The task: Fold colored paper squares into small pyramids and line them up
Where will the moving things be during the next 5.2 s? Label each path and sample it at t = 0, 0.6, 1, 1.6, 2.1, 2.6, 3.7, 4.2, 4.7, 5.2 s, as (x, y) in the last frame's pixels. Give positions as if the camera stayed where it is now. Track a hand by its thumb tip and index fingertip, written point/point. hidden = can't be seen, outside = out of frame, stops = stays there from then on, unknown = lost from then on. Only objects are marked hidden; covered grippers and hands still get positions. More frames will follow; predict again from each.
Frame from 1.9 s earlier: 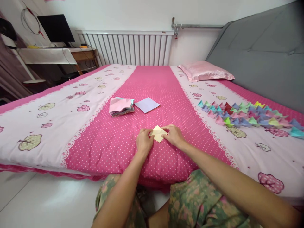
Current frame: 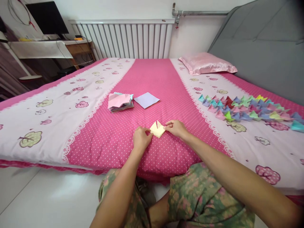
pale yellow origami paper: (158, 129) (154, 124) (152, 123) (153, 124) (149, 126) (148, 126) (159, 131) (159, 133) (158, 133) (158, 126)
left hand: (152, 133)/(150, 131) (157, 129)/(156, 125) (152, 127)/(154, 129) (156, 128)/(155, 125) (156, 129)/(154, 125) (153, 127)/(152, 126) (153, 129)/(153, 125) (154, 128)/(156, 130) (156, 130)/(155, 128) (158, 129)/(159, 130)
right hand: (164, 128)/(165, 126) (159, 125)/(161, 119) (161, 123)/(162, 119) (158, 127)/(156, 122) (157, 129)/(154, 128) (158, 127)/(155, 127) (162, 126)/(156, 129) (157, 130)/(160, 130) (157, 131)/(157, 125) (159, 125)/(160, 126)

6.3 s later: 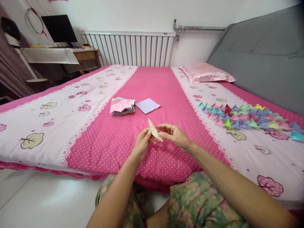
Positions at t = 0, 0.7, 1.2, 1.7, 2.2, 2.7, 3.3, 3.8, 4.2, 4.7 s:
pale yellow origami paper: (155, 131) (159, 133) (163, 138) (162, 136) (156, 131) (160, 136) (161, 137) stops
left hand: (154, 131)/(155, 131) (158, 133)/(160, 136) (159, 134)/(162, 133) (164, 138)/(167, 136) (159, 137)/(159, 130) (164, 140)/(163, 142) (166, 145)/(165, 143) (157, 142)/(159, 139) (156, 142)/(158, 140) (156, 140)/(157, 141)
right hand: (160, 135)/(156, 128) (159, 133)/(155, 128) (160, 134)/(155, 133) (160, 135)/(156, 130) (159, 134)/(152, 128) (160, 132)/(159, 132) (160, 131)/(161, 133) (159, 135)/(159, 136) (167, 140)/(162, 139) (164, 142)/(162, 141)

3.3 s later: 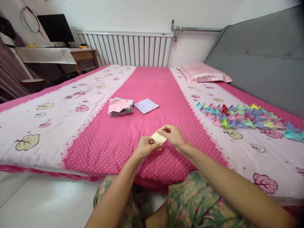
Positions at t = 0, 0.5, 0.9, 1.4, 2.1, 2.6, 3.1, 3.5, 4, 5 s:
pale yellow origami paper: (159, 137) (159, 141) (159, 139) (159, 139) (159, 140) (158, 137) (161, 136) (160, 136) (156, 130) (155, 132)
left hand: (164, 145)/(163, 144) (155, 142)/(158, 139) (154, 142)/(157, 141) (155, 140)/(155, 141) (153, 139)/(153, 140) (157, 137)/(154, 137) (161, 138)/(160, 139) (160, 137)/(160, 138) (157, 133)/(157, 132) (155, 135)/(153, 130)
right hand: (158, 131)/(159, 133) (157, 135)/(158, 136) (165, 140)/(160, 139) (162, 142)/(160, 141) (162, 140)/(163, 139) (157, 136)/(158, 136) (158, 134)/(160, 135) (160, 130)/(161, 136) (158, 130)/(157, 128) (160, 134)/(160, 136)

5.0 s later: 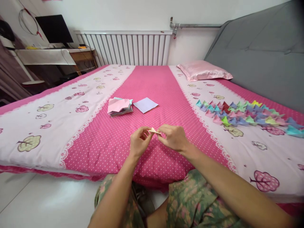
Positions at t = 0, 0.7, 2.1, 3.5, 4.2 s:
right hand: (159, 133)/(159, 135) (158, 131)/(154, 130) (154, 135)/(155, 134) (154, 134)/(156, 128) (156, 128)/(153, 125)

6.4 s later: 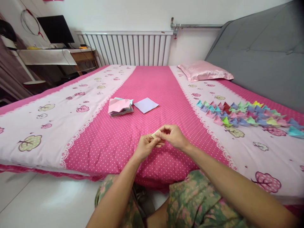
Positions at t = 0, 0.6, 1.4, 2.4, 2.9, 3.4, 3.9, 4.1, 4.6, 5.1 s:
left hand: (162, 139)/(163, 139) (163, 140)/(165, 142) (155, 136)/(156, 134) (153, 138)/(155, 137) (151, 137)/(152, 137) (147, 137)/(151, 137) (152, 140)/(154, 141) stops
right hand: (156, 133)/(157, 134) (156, 132)/(160, 137) (157, 136)/(156, 136) (158, 137)/(155, 138) (160, 134)/(159, 136) (161, 134)/(159, 135) (160, 141)/(154, 140) (161, 142)/(154, 140) (159, 137)/(159, 139) (158, 137)/(158, 139)

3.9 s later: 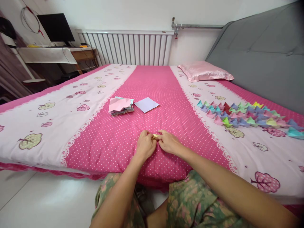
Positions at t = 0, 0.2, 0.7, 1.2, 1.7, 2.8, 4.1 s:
left hand: (153, 139)/(155, 140) (154, 139)/(155, 140) (154, 137)/(154, 139) (154, 137)/(155, 140) (151, 137)/(150, 139) (152, 136)/(152, 140) (148, 134)/(153, 133)
right hand: (160, 141)/(154, 139) (162, 142)/(154, 140) (159, 136)/(159, 139) (158, 136)/(159, 138) (158, 136)/(158, 136) (154, 137)/(156, 138) (158, 138)/(157, 134)

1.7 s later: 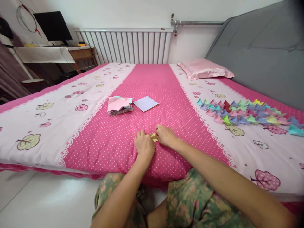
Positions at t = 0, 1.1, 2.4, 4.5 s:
left hand: (150, 137)/(149, 138) (151, 136)/(151, 139) (147, 134)/(152, 133) unknown
right hand: (157, 135)/(158, 135) (153, 136)/(155, 137) (158, 137)/(156, 133) (296, 123)/(289, 122)

